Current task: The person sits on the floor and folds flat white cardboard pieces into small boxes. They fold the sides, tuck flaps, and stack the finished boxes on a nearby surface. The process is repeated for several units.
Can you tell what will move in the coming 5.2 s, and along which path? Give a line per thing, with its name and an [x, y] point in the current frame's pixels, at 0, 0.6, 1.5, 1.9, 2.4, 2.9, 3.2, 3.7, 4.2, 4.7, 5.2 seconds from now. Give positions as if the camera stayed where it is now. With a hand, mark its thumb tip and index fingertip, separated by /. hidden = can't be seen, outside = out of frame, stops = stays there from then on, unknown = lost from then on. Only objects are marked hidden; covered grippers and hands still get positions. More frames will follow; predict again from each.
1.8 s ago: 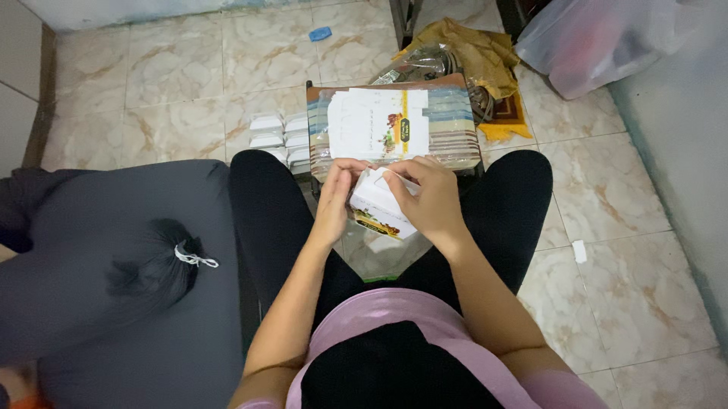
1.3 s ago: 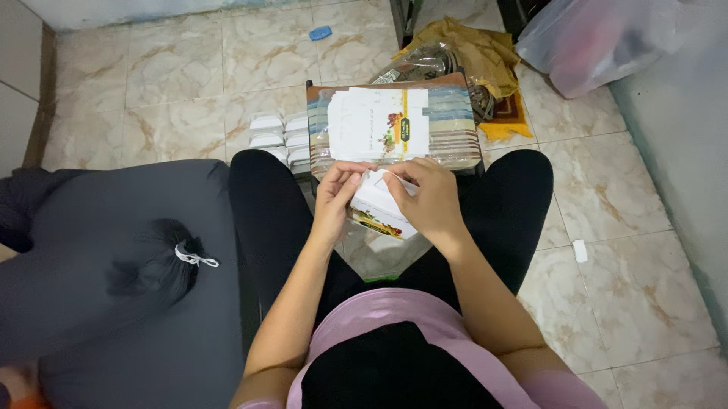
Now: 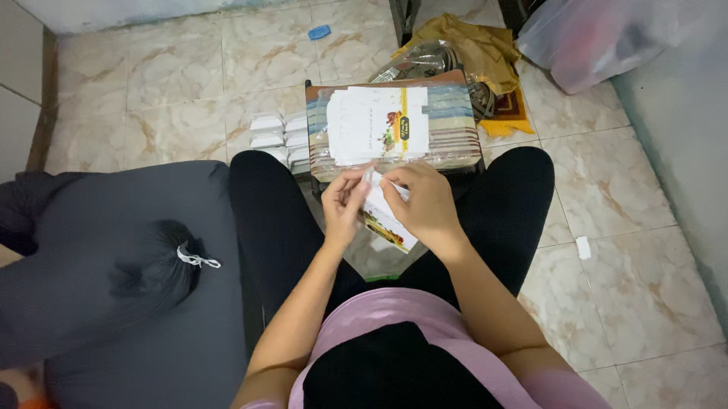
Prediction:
white printed gift box with handle: [387, 214] [386, 205] [382, 198] [388, 203] [377, 204] [319, 180] [298, 139] [320, 137] [341, 139] [308, 153] [264, 172]
left hand: [365, 184]/[368, 175] [362, 178]/[366, 170] [362, 186]/[345, 155] [371, 199]/[359, 162] [364, 200]/[353, 162] [289, 171]/[279, 134] [221, 92]/[216, 85] [291, 66]/[285, 57] [331, 62]/[322, 54] [366, 60]/[357, 51] [341, 57]/[332, 50]
right hand: [384, 184]/[387, 181] [387, 181]/[390, 178] [417, 149]/[402, 151] [412, 159]/[413, 162] [387, 170]/[392, 164] [350, 163]/[349, 157] [321, 136]/[319, 128] [336, 125]/[337, 130] [350, 133]/[349, 138] [346, 129]/[353, 130] [329, 143]/[333, 119]

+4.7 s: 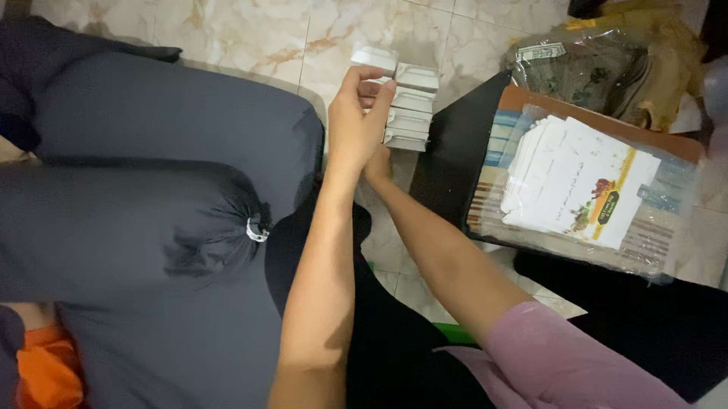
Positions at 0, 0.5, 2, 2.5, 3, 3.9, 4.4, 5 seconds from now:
white printed gift box with handle: [318, 168] [274, 190] stops
stack of flat white box blanks: [578, 182] [578, 182] [578, 182] [404, 142] [408, 143] [475, 133] [578, 83] [402, 137]
left hand: [391, 85]/[382, 75] [363, 78]/[353, 69] [366, 186]/[333, 145] [367, 186]/[335, 146] [368, 184]/[337, 144] [370, 184]/[342, 148] [371, 192]/[341, 148] [328, 165]/[334, 148]
right hand: [355, 144]/[362, 144] [340, 161]/[345, 137] [415, 156]/[422, 156] [430, 156]/[439, 154] [430, 158]/[427, 157] [493, 153]/[494, 145] [567, 139]/[585, 130] [422, 160]/[436, 151]

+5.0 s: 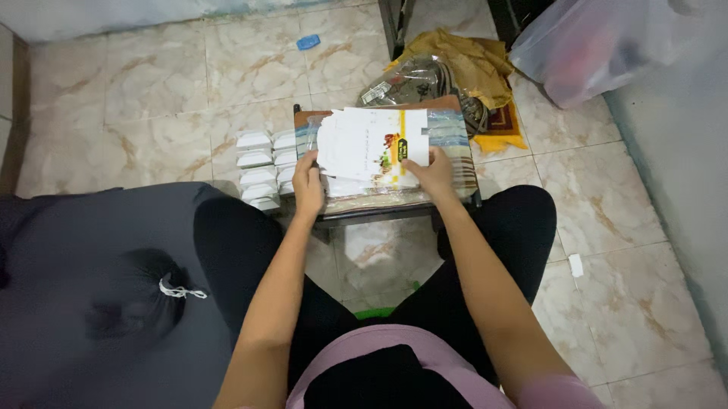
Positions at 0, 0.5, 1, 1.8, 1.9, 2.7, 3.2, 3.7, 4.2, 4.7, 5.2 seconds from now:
stack of flat white box blanks: [373, 145] [364, 169] stops
white printed foldable box blank: hidden [396, 138] [361, 149] [356, 173] [352, 177] [308, 213] [325, 222] [343, 200] [368, 215] [380, 210] [385, 206]
left hand: [312, 170]/[317, 153] [323, 161]/[302, 139] [333, 181]/[326, 167] [402, 221]/[291, 150] [404, 229]/[290, 149] [367, 233]/[269, 193] [392, 223]/[258, 195] [371, 245]/[315, 161] [360, 259]/[358, 173] [366, 213]/[361, 199] [363, 206]/[352, 190]
right hand: [405, 163]/[419, 152] [433, 148]/[430, 147] [421, 180]/[438, 160] [403, 207]/[402, 191] [395, 221]/[396, 198] [388, 265]/[383, 250] [403, 231]/[408, 219] [386, 278]/[400, 183] [365, 297]/[412, 177] [410, 215]/[423, 178] [413, 213]/[423, 193]

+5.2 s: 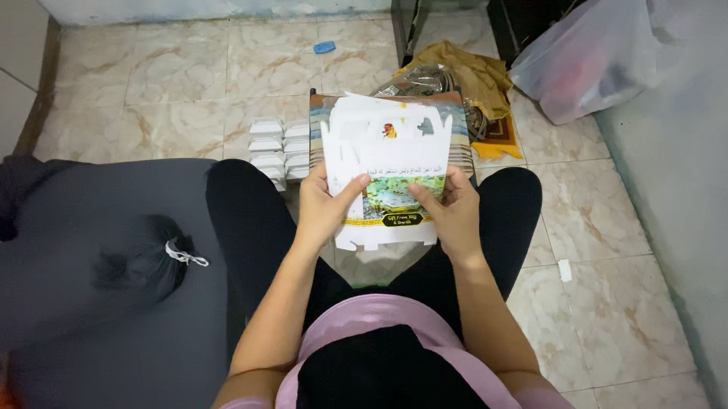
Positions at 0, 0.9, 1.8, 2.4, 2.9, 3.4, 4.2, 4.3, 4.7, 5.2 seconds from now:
white printed foldable box blank: [387, 180] [373, 161] [400, 194] [404, 193] [397, 207] [376, 212] [378, 195] [378, 195] [384, 198] [383, 204]
left hand: [366, 179]/[357, 166] [325, 159]/[341, 150] [372, 215]/[360, 166] [387, 217]/[338, 158] [371, 209]/[343, 157] [354, 195]/[350, 187] [362, 212]/[315, 178] [364, 212]/[326, 182] [369, 231]/[356, 205] [364, 216]/[351, 201]
right hand: [412, 186]/[421, 169] [422, 187]/[426, 161] [444, 214]/[458, 156] [425, 212]/[473, 176] [427, 213]/[446, 174] [390, 214]/[405, 184] [400, 220]/[412, 197] [401, 222]/[409, 206] [412, 226]/[417, 217] [408, 220]/[415, 205]

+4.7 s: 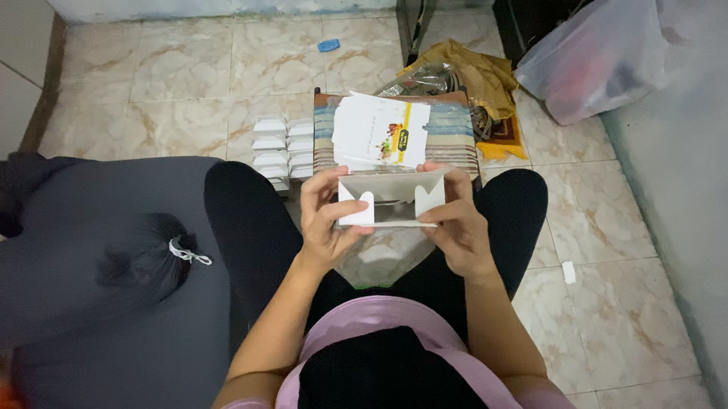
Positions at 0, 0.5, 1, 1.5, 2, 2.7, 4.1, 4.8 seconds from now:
white printed foldable box blank: [390, 199] [389, 204] [394, 194] [392, 194] [390, 207] [372, 174] [389, 189] [376, 194]
left hand: [375, 231]/[362, 205] [370, 216]/[357, 201] [379, 212]/[339, 172] [366, 196]/[344, 179] [378, 209]/[367, 199] [375, 199]/[364, 187] [371, 195]/[361, 189] [363, 188]/[350, 173]
right hand: [418, 228]/[423, 219] [415, 221]/[422, 206] [423, 201]/[420, 193] [410, 197]/[422, 182] [408, 211]/[412, 196] [406, 196]/[427, 169] [414, 193]/[418, 177] [404, 194]/[422, 169]

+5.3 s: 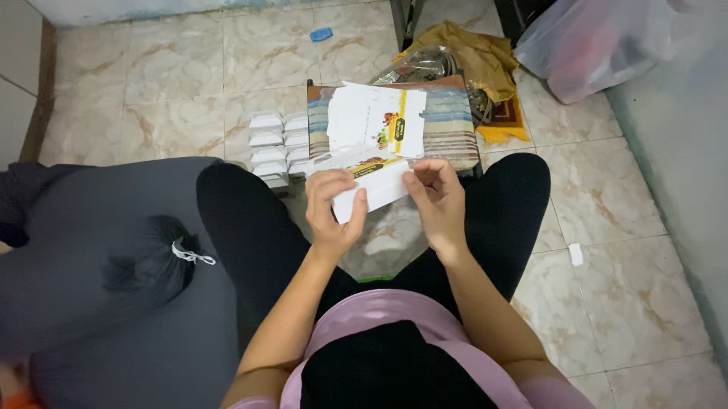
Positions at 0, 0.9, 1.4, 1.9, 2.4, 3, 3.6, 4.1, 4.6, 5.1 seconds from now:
white printed foldable box blank: [366, 184] [366, 181] [353, 179] [368, 183] [376, 176] [374, 175] [375, 184] [376, 183] [388, 178] [378, 175]
left hand: [361, 188]/[350, 184] [356, 185]/[341, 180] [335, 178]/[314, 166] [346, 178]/[323, 153] [346, 175]/[334, 152] [337, 177]/[332, 151] [339, 179]/[343, 162] [336, 183]/[343, 165] [371, 202]/[350, 173] [364, 199]/[354, 181]
right hand: [407, 177]/[414, 172] [406, 176]/[411, 161] [384, 195]/[399, 155] [388, 206]/[414, 173] [395, 203]/[413, 185] [392, 209]/[404, 192] [396, 209]/[417, 181] [395, 206]/[413, 183] [411, 207]/[443, 149] [400, 198]/[415, 160]

